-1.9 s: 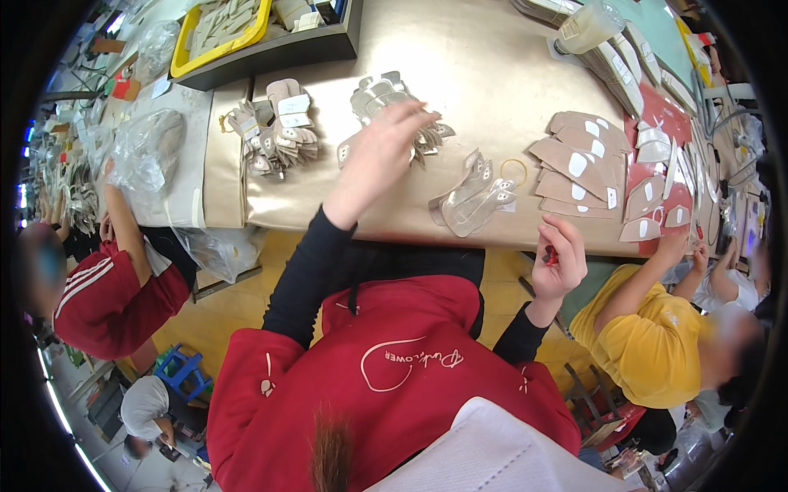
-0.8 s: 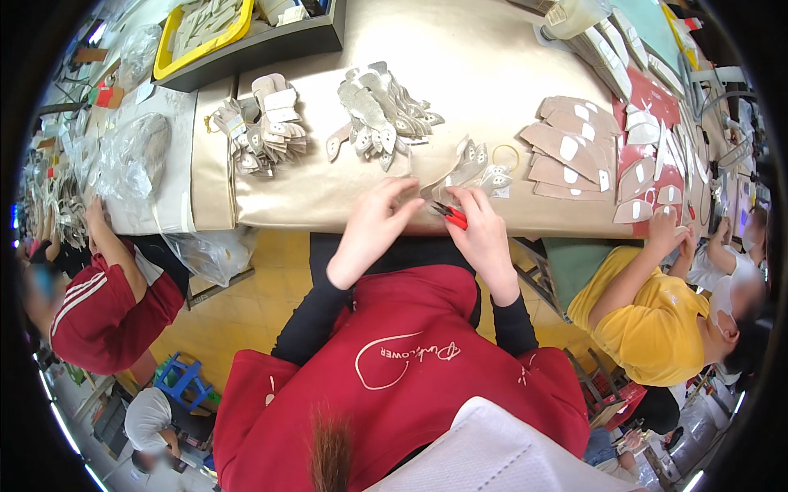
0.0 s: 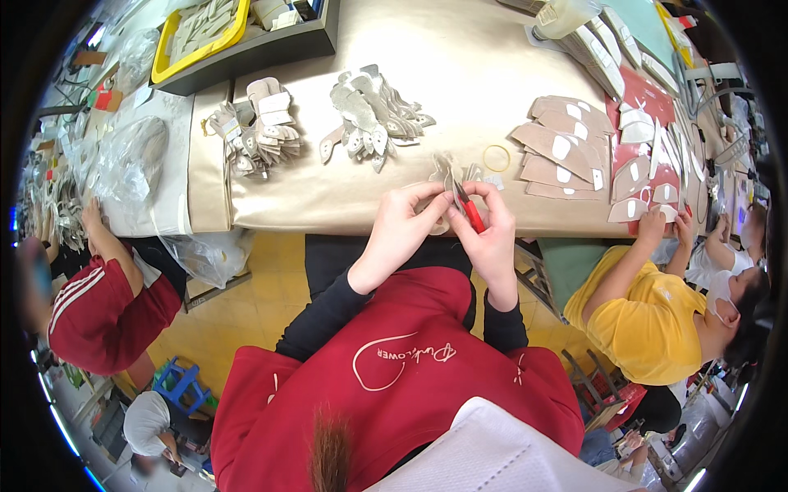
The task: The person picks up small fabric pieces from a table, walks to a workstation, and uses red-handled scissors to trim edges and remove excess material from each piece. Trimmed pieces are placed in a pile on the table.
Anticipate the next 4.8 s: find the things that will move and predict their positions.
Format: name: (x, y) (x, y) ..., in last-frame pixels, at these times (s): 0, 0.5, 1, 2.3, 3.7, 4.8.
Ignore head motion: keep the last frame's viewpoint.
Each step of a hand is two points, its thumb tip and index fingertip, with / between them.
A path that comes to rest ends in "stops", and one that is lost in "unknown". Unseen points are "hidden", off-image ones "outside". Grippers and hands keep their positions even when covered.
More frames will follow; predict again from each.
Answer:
red-handled thread snips: (468, 207) (528, 185) (475, 198) (453, 218) (434, 211) (467, 198)
curved metallic fabric strap: (433, 216) (386, 202) (369, 230) (368, 241) (382, 233) (410, 231)
small stack of metallic fabric straps: (462, 180) (507, 156) (461, 164) (462, 157) stops
left hand: (448, 195)/(453, 194) (384, 189)/(387, 167) (392, 216)/(398, 195) (392, 222)/(397, 189) (397, 219)/(401, 205) (418, 223)/(424, 210)
right hand: (453, 211)/(461, 196) (499, 175)/(510, 157) (463, 202)/(464, 174) (449, 229)/(430, 217) (433, 217)/(426, 189) (450, 196)/(457, 169)

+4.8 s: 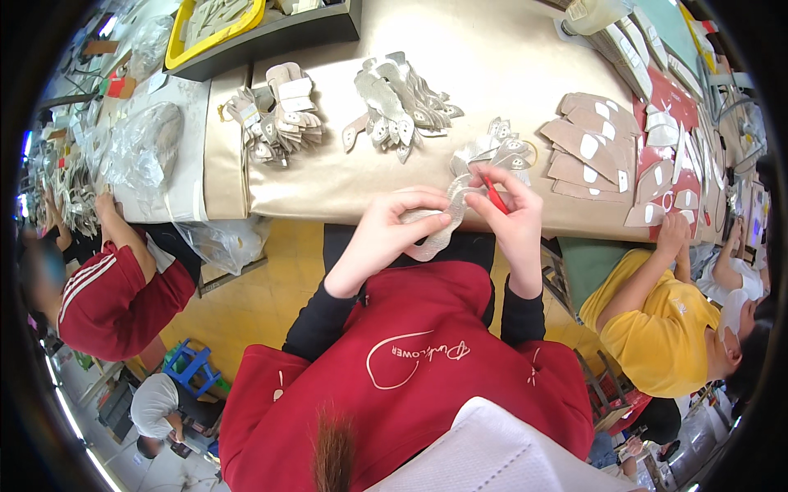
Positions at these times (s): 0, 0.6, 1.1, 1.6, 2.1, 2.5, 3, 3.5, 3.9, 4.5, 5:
red-handled thread snips: (494, 194) (553, 174) (534, 189) (508, 199) (490, 195) (474, 197) (448, 189) (468, 186) (482, 193) (477, 220) (448, 221)
curved metallic fabric strap: (441, 230) (488, 169) stops
curved metallic fabric strap: hidden hidden hidden (398, 127) (384, 138) (392, 153) (404, 176) (417, 192) (422, 211) (422, 201) (417, 220)
curved metallic fabric strap: hidden hidden hidden hidden hidden hidden hidden (403, 148) (423, 167) stops
left hand: (444, 218)/(449, 204) (455, 136)/(457, 119) (392, 124)/(403, 107) (387, 137)/(385, 130) (375, 148)/(375, 142) (382, 152)/(378, 141) (396, 172)/(391, 149) (408, 187)/(406, 165) (412, 211)/(408, 176) (409, 205)/(420, 191) (411, 216)/(425, 202)
right hand: (477, 191)/(485, 163) (539, 161)/(550, 148) (516, 179)/(523, 158) (486, 196)/(498, 162) (469, 197)/(478, 163) (457, 200)/(462, 167) (439, 189)/(438, 161) (445, 191)/(444, 182) (457, 202)/(457, 202) (452, 218)/(460, 174) (451, 231)/(437, 205)

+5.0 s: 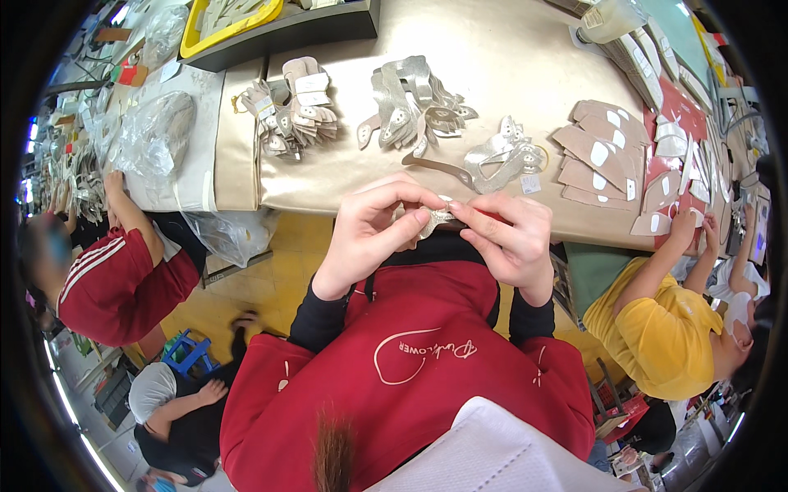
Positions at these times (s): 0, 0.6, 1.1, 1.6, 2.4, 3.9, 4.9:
red-handled thread snips: (461, 221) (460, 217) (461, 218) (459, 214) (459, 219) (503, 215) (511, 207)
curved metallic fabric strap: (431, 219) (431, 215) (432, 213) (431, 210) (432, 214) (428, 232) (427, 247)
left hand: (425, 215)/(440, 202) (427, 212)/(442, 195) (428, 209)/(433, 172) (429, 207)/(429, 172) (428, 207)/(420, 177) (402, 182)/(407, 160) (419, 200)/(412, 150)
right hand: (463, 231)/(452, 205) (463, 225)/(454, 198) (467, 226)/(455, 204) (464, 224)/(454, 199) (464, 227)/(451, 205) (475, 215)/(468, 211) (484, 207)/(473, 219)

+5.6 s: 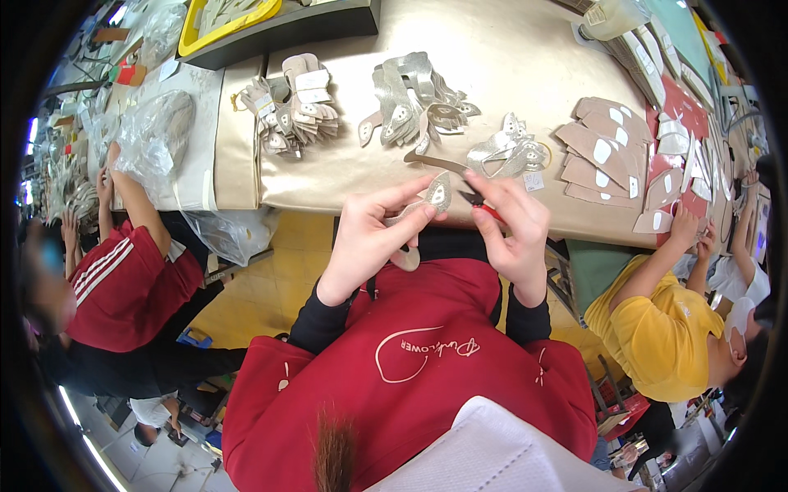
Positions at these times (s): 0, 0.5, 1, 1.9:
red-handled thread snips: (484, 207) (481, 199) (461, 226) (427, 270)
right hand: (476, 205)/(471, 172) (467, 215)/(446, 182) (475, 209)/(458, 183) (407, 269)/(409, 246)

